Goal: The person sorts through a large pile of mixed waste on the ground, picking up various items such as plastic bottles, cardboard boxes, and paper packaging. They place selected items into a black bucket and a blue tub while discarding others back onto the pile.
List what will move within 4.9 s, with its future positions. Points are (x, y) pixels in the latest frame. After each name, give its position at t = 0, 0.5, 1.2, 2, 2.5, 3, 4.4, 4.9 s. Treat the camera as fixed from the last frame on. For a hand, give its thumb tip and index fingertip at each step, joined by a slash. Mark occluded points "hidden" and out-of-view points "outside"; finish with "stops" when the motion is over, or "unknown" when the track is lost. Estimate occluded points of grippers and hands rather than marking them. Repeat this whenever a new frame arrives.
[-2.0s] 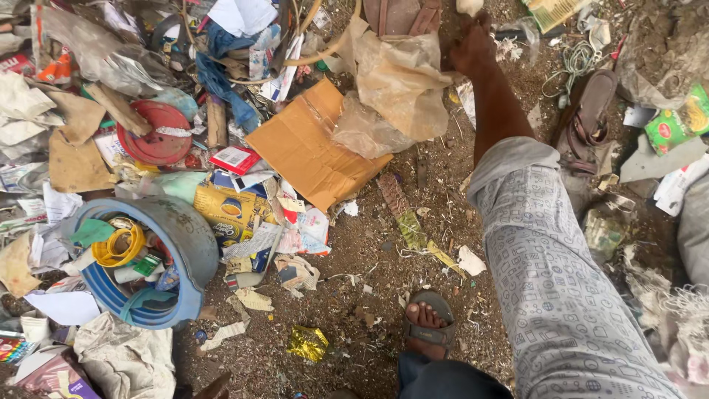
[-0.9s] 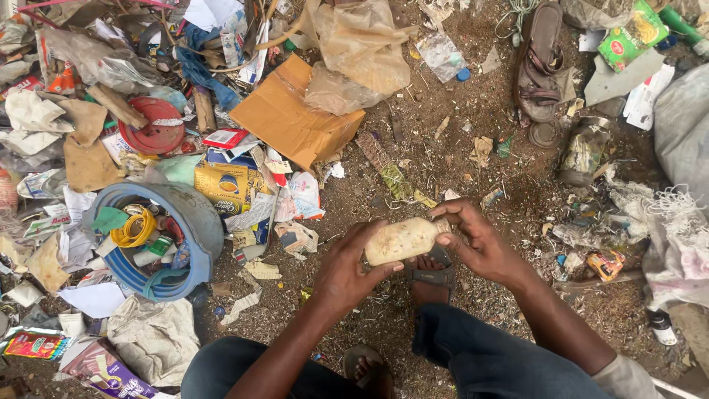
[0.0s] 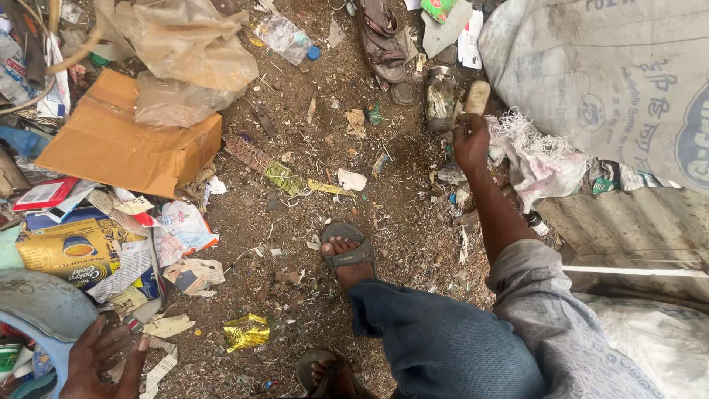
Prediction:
round brownish jar lid: (403, 93) (403, 93) (394, 140) outside outside outside hidden hidden
blue bottle cap: (314, 52) (314, 52) (314, 52) (300, 52) (329, 46) hidden (273, 251) hidden
long-handled bottle brush: (264, 164) (264, 164) (264, 164) (264, 164) (264, 164) (264, 164) (256, 169) (347, 180)
left hand: (147, 339)/(96, 315) (138, 359)/(108, 340) (141, 344)/(112, 323) outside outside/(111, 385) (153, 384)/(123, 365) (265, 226)/(281, 236) (267, 240)/(277, 237)
right hand: (457, 122)/(460, 111) (395, 123)/(387, 94) (407, 134)/(411, 125) (300, 52)/(297, 40) (337, 41)/(325, 28) (334, 43)/(334, 32) (271, 193)/(263, 164) (383, 222)/(378, 200)

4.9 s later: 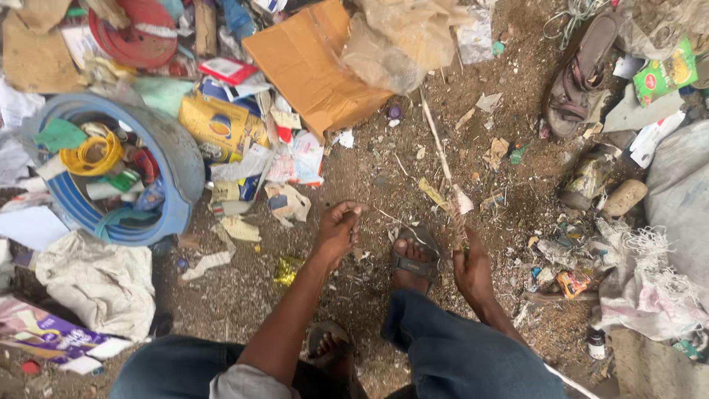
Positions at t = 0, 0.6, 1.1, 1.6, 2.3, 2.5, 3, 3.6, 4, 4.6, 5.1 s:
blue bottle cap: hidden hidden (216, 332) (207, 393) outside outside outside (152, 331) (167, 262) (188, 163) hidden
long-handled bottle brush: (452, 194) (188, 251) (214, 270) (68, 335) (91, 377) (101, 357) outside stops
purple bottle cap: (394, 112) (395, 106) (295, 204) (129, 360) outside outside outside (128, 332) hidden hidden hidden
small white cap: (393, 123) (356, 168) (309, 223) (252, 343) outside outside outside (140, 330) hidden hidden hidden
blue plastic tub: (111, 168) (111, 168) (111, 168) (111, 168) (111, 168) (111, 168) (111, 168) (111, 168) (111, 168) (123, 142) outside
left hand: (362, 207)/(369, 209) (190, 249)/(212, 260) (159, 318)/(189, 282) (52, 355)/(68, 311) outside outside outside (114, 335)/(125, 312) (127, 164)/(123, 157) (156, 188)/(109, 199) outside
right hand: (462, 252)/(468, 229) (397, 137)/(380, 108) (324, 224)/(303, 221) (186, 348)/(132, 365) (101, 351)/(86, 338) (114, 337)/(96, 320) outside (88, 128)/(85, 120) (247, 61)/(240, 60) (349, 96)/(344, 96) (357, 96)/(352, 97)

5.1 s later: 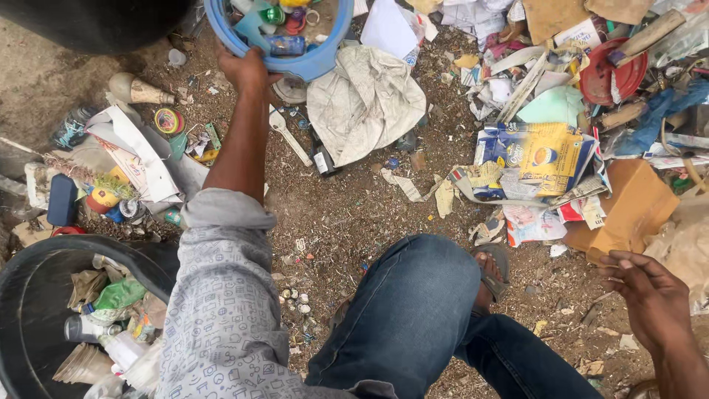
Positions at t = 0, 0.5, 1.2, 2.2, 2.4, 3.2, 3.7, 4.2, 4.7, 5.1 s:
blue plastic tub: (279, 24) outside stops
crumpled white cloth bag: (363, 102) (374, 102) (692, 238) outside outside outside outside outside hidden hidden
brown cardboard box: (626, 208) (626, 208) (626, 208) outside outside (582, 200) (430, 119) (414, 117) (456, 179) (420, 167)
yellow and blue carton: (537, 161) (537, 161) (537, 161) (545, 168) (603, 121) (532, 170) (436, 115) (408, 101) (481, 164) (469, 159)
white and orange plastic wrapper: (533, 223) (533, 223) (533, 223) (533, 223) (533, 223) (533, 223) (533, 223) (525, 256) (561, 213) (385, 124)
left hand: (257, 43)/(216, 24) (345, 125)/(307, 95) (523, 170)/(521, 130) (502, 155)/(525, 133) (523, 110)/(539, 90) (495, 191)/(471, 152) (403, 144)/(389, 88) (385, 133)/(361, 73) (462, 156)/(442, 112) (366, 124)/(353, 90)
right hand: (626, 264)/(616, 257) (603, 261)/(595, 253) (662, 293)/(675, 272) (682, 307)/(688, 308) (704, 336)/(707, 341) (530, 237)/(545, 220) (476, 245)/(487, 229) (525, 267)/(526, 260) (575, 235)/(570, 216) (479, 152)/(471, 126)

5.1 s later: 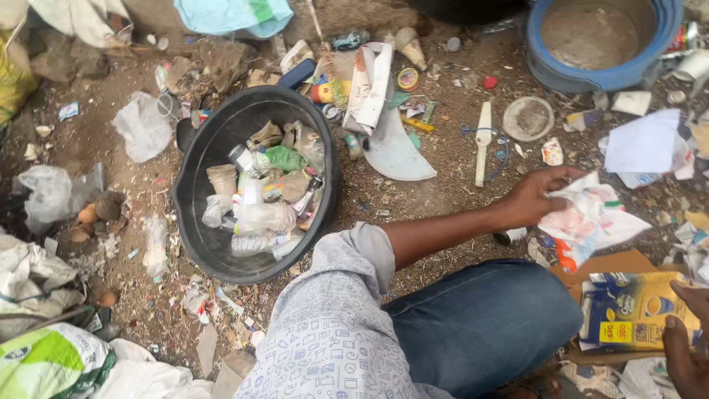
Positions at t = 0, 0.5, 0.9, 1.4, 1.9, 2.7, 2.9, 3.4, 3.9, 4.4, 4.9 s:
brown cardboard box: (615, 277) (615, 277) (615, 277) (591, 295) (659, 326) (415, 221) (424, 221) stops
yellow and blue carton: (640, 310) (640, 310) (640, 310) (639, 318) (644, 252) (408, 178) (414, 170) stops
white and orange plastic wrapper: (589, 219) (109, 205) hidden hidden hidden hidden hidden hidden hidden hidden hidden
flat white plastic blade: (483, 141) (483, 141) (483, 141) (483, 141) (483, 141) (483, 141) (483, 141) (482, 138) (494, 192) (537, 111) (534, 103)
left hand: (565, 206)/(581, 175) (114, 224)/(78, 230) unknown
right hand: (649, 312)/(662, 286) (662, 282)/(670, 262) outside (595, 345)/(593, 351) (644, 358)/(655, 344) (583, 354)/(580, 338) (590, 377)/(582, 359) outside/(569, 394) outside/(558, 386) outside outside

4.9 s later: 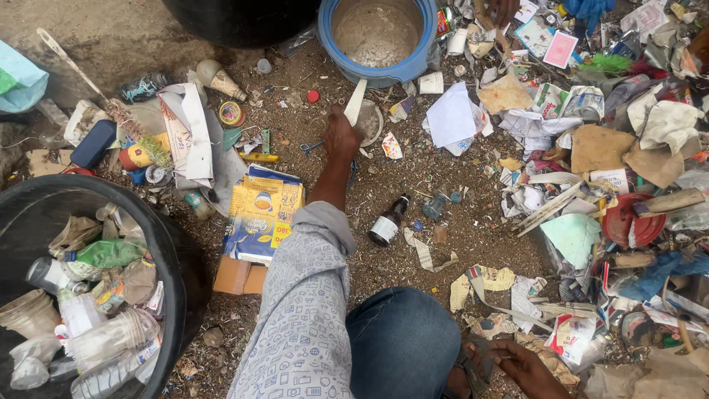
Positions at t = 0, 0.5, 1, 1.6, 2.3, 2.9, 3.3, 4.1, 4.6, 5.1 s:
flat white plastic blade: (356, 103) (387, 120) (379, 114) hidden hidden hidden hidden hidden hidden hidden
round translucent plastic lid: (368, 122) (375, 142) (378, 151) hidden hidden hidden hidden hidden hidden hidden
white bottle cap: hidden hidden hidden hidden (348, 125) (351, 124) (353, 124) hidden hidden (280, 338)
left hand: (364, 140)/(338, 107) (362, 140)/(364, 121) (380, 144)/(367, 127) outside (323, 103)/(322, 101) (353, 131)/(346, 116) (354, 121)/(360, 118) (344, 167)/(355, 159) (294, 305)/(288, 302) (286, 328)/(288, 330)
right hand: (496, 358)/(487, 343) (485, 345)/(478, 332) (486, 341)/(478, 330) (494, 337)/(485, 325) (512, 391)/(502, 372) outside/(507, 380) outside/(503, 377) (514, 385)/(503, 368) (527, 385)/(517, 370) (520, 359)/(507, 344)

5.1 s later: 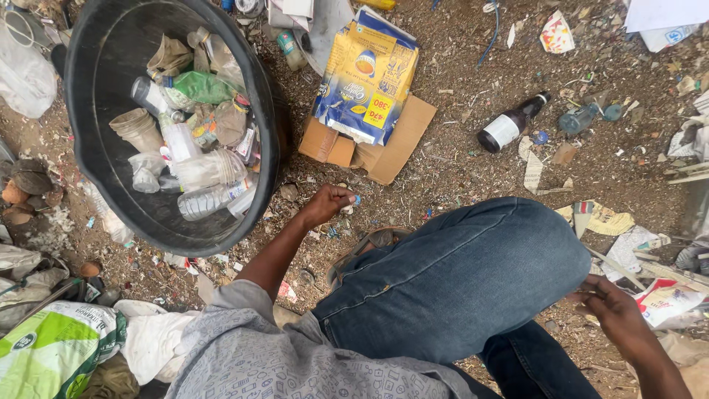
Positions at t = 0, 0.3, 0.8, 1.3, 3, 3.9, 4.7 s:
white bottle cap: (348, 207) (373, 161) outside (433, 41) hidden hidden hidden
brown glass bottle with white label: (512, 123) (512, 123) (512, 123) (512, 123) (512, 123) (560, 148) (424, 57)
small clear bluish bottle: (578, 119) (578, 119) (578, 119) (578, 119) (578, 119) (574, 116) (395, 24)
left hand: (355, 200)/(356, 202) (383, 151)/(384, 154) outside (395, 24)/(440, 15) outside (535, 165)/(557, 132) (417, 92)/(413, 40)
right hand: (586, 298)/(576, 280) (575, 289)/(568, 270) (582, 267)/(568, 245) (580, 278)/(569, 257) (579, 289)/(571, 268) (558, 303)/(554, 282) (580, 259)/(570, 237)

